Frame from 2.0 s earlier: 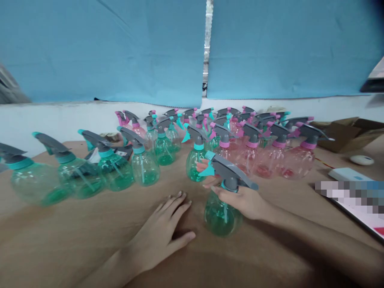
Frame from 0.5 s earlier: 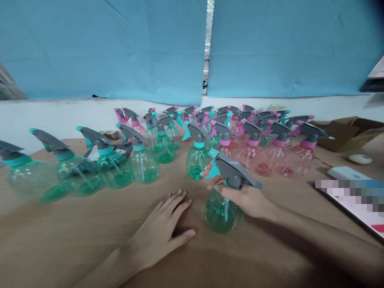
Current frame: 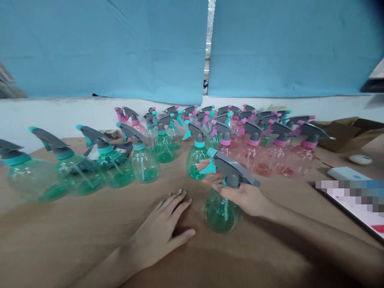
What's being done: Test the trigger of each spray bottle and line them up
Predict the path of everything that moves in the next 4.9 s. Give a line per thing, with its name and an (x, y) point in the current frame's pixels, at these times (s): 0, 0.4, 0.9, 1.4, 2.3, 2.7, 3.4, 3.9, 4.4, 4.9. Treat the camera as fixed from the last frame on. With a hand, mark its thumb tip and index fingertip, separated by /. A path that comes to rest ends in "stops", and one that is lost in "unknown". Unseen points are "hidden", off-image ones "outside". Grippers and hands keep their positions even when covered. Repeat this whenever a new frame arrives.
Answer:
right hand: (217, 188)/(205, 179) (216, 187)/(203, 172) (216, 187)/(207, 178) (216, 186)/(207, 180) (216, 187)/(203, 166) (217, 188)/(203, 164) (217, 188)/(204, 165) (221, 187)/(211, 177) (216, 184)/(207, 168) (216, 183)/(209, 169)

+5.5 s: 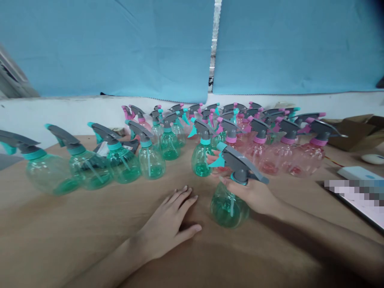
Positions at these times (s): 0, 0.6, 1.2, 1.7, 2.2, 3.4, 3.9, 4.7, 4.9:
green spray bottle with grey and teal trigger: (232, 193) (232, 193) (232, 192) (233, 192) (232, 192) (230, 194) (180, 174) (175, 155) (175, 155)
right hand: (222, 180)/(216, 167) (222, 180)/(223, 183) (223, 180)/(220, 177) (221, 181)/(218, 179) (220, 179)/(215, 175) (232, 196)/(230, 169) (175, 171)/(183, 160) (168, 151)/(178, 147) (169, 152)/(179, 141)

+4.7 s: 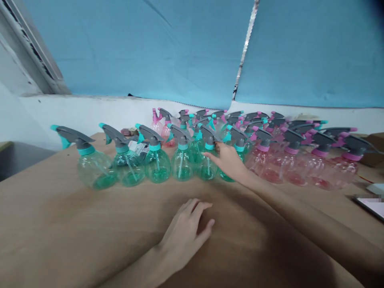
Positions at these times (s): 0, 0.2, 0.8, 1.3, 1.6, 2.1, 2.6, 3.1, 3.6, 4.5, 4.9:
green spray bottle with grey and teal trigger: (238, 154) (238, 154) (238, 154) (238, 154) (233, 158) (240, 171) (268, 224) (306, 237) (306, 210) hidden hidden
left hand: (209, 222)/(213, 211) (209, 222)/(213, 211) (208, 219)/(212, 209) (207, 217)/(211, 209) (208, 219)/(212, 211) (209, 219)/(213, 209) (252, 265)/(240, 211) (305, 285)/(274, 213) (308, 256)/(280, 195) (267, 229)/(262, 195) (263, 225)/(258, 195)
right hand: (204, 152)/(211, 149) (205, 153)/(211, 144) (229, 166)/(229, 157) (237, 157)/(243, 149) (229, 154)/(237, 150) (235, 168)/(248, 170) (258, 230)/(260, 201) (299, 224)/(286, 183) (298, 188)/(289, 176) unknown

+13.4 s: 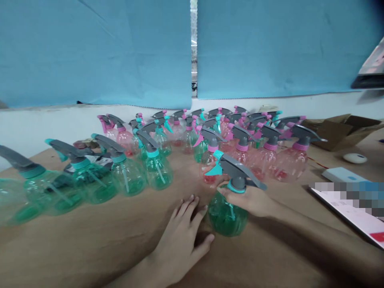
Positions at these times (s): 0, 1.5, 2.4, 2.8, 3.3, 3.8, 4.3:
right hand: (221, 190)/(219, 193) (219, 189)/(217, 186) (218, 189)/(216, 185) (219, 190)/(217, 184) (223, 192)/(221, 184) (216, 186)/(214, 182) (223, 213)/(227, 187)

